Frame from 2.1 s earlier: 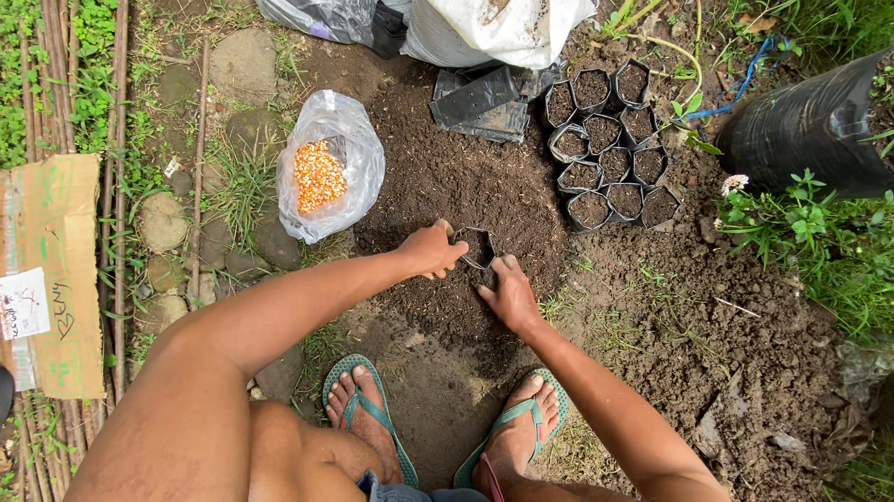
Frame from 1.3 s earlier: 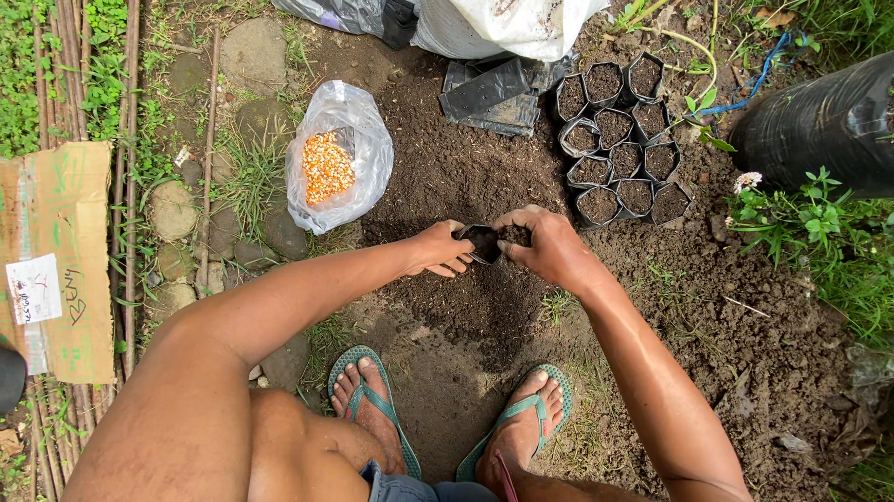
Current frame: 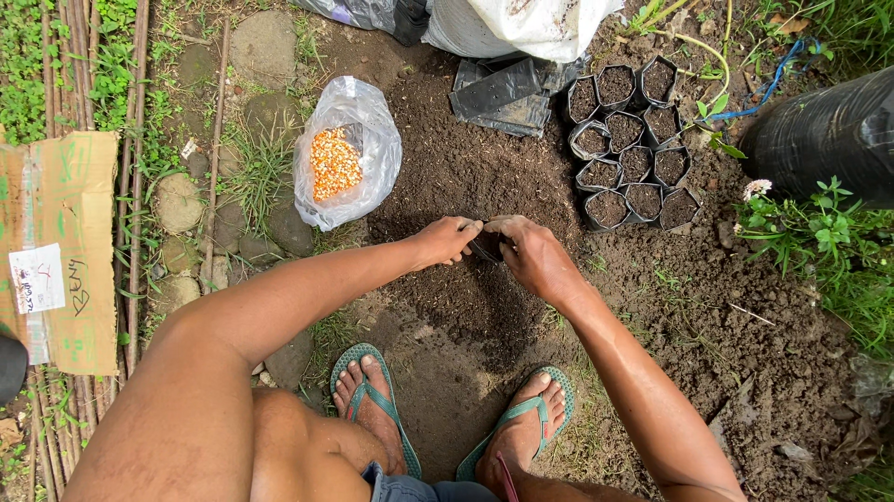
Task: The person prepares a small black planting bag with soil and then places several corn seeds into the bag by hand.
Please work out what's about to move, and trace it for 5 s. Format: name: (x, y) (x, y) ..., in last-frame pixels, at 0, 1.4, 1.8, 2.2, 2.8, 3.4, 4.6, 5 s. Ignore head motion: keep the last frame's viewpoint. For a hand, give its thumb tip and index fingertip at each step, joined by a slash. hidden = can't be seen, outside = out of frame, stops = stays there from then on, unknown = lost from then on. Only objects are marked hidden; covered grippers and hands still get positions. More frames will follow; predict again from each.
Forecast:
left hand: (478, 225)/(470, 224) (481, 246)/(467, 229) (481, 244)/(468, 229) (485, 247)/(473, 227) (481, 247)/(471, 226) (481, 240)/(471, 226) (481, 228)/(474, 230) (485, 239)/(472, 227)
right hand: (501, 251)/(492, 239) (487, 196)/(487, 158) (514, 231)/(515, 220) (515, 241)/(506, 226) (505, 245)/(499, 231) (502, 252)/(496, 244) (517, 279)/(476, 231) (493, 251)/(505, 236)

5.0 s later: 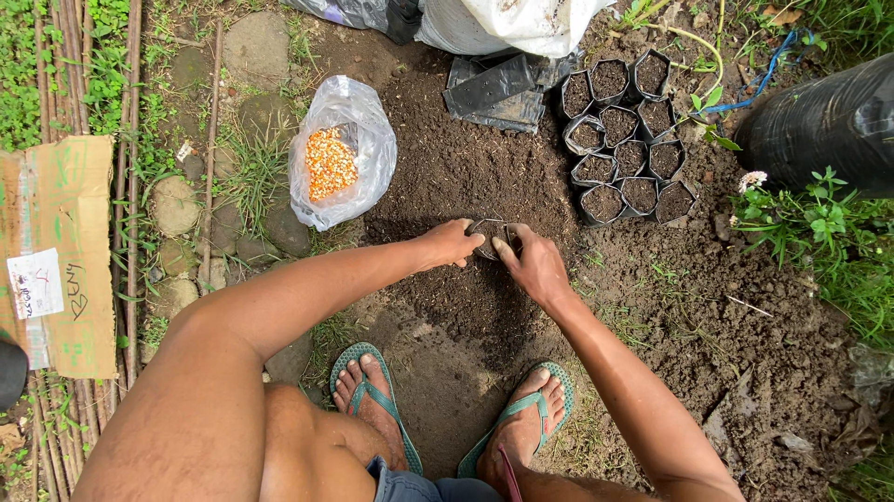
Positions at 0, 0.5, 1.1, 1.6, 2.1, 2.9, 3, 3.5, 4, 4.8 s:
small black planting bag: (490, 238) (500, 242) (508, 233) (512, 229) (511, 230) (510, 225) stops
left hand: (482, 235)/(470, 223) (485, 245)/(477, 228) (491, 231)/(483, 237) (499, 227)/(497, 212) (499, 222)/(495, 210) (496, 218)/(496, 200) (504, 224)/(492, 202) (496, 220)/(483, 208) (489, 219)/(485, 208) (484, 220)/(482, 213)
right hand: (490, 247)/(503, 232) (515, 237)/(512, 228) (521, 222)/(527, 198) (500, 245)/(508, 220) (509, 250)/(504, 232) (516, 250)/(517, 232) (511, 252)/(514, 227) (484, 280)/(488, 253) (489, 281)/(487, 272) (523, 220)/(515, 210)

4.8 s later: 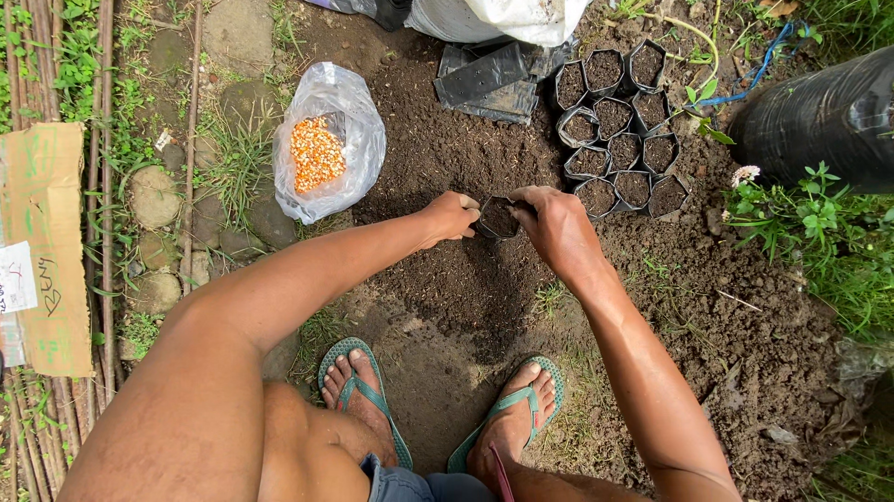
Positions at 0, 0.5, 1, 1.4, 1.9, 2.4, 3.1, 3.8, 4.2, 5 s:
pinch of corn seeds: hidden hidden hidden hidden hidden hidden hidden hidden (339, 153) (500, 217)
left hand: (477, 214)/(474, 207) (475, 213)/(475, 206) (473, 214)/(471, 208) (471, 218)/(470, 211) (471, 222)/(468, 215) (461, 222)/(460, 216) (436, 254)/(439, 248) (413, 249)/(419, 247) (413, 247)/(419, 244) (469, 234)/(475, 229)
right hand: (516, 215)/(508, 204) (508, 213)/(502, 204) (506, 201)/(510, 200) (510, 215)/(501, 205) (503, 221)/(506, 216) (514, 222)/(505, 222) (359, 160)/(359, 162) (354, 159)/(350, 167) (341, 157)/(344, 152) (507, 229)/(509, 213)

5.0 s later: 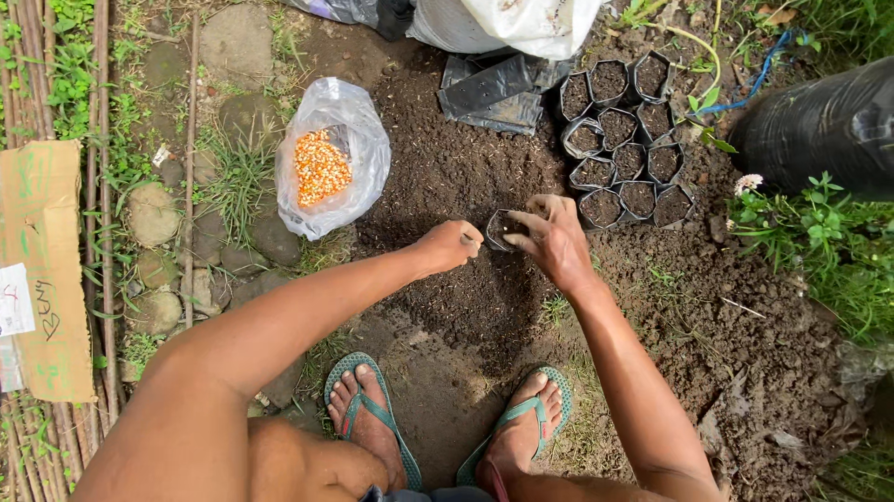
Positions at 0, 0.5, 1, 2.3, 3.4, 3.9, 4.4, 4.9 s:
left hand: (473, 244)/(478, 239) (468, 241)/(471, 238) (456, 230)/(462, 229) (470, 240)/(470, 236) stops
right hand: (511, 238)/(512, 222) (542, 239)/(522, 230) (477, 304)/(475, 284) (523, 220)/(516, 213) (517, 266)/(523, 249) (530, 230)/(533, 232) (526, 225)/(530, 219) (527, 251)/(527, 247)

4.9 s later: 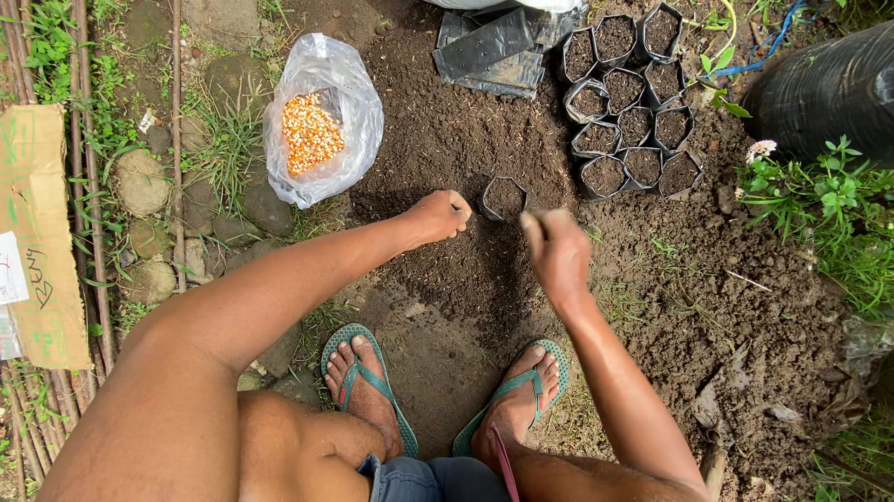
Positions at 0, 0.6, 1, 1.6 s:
right hand: (526, 223)/(525, 220) (485, 258)/(484, 249) (519, 205)/(511, 196) (513, 205)/(518, 199)

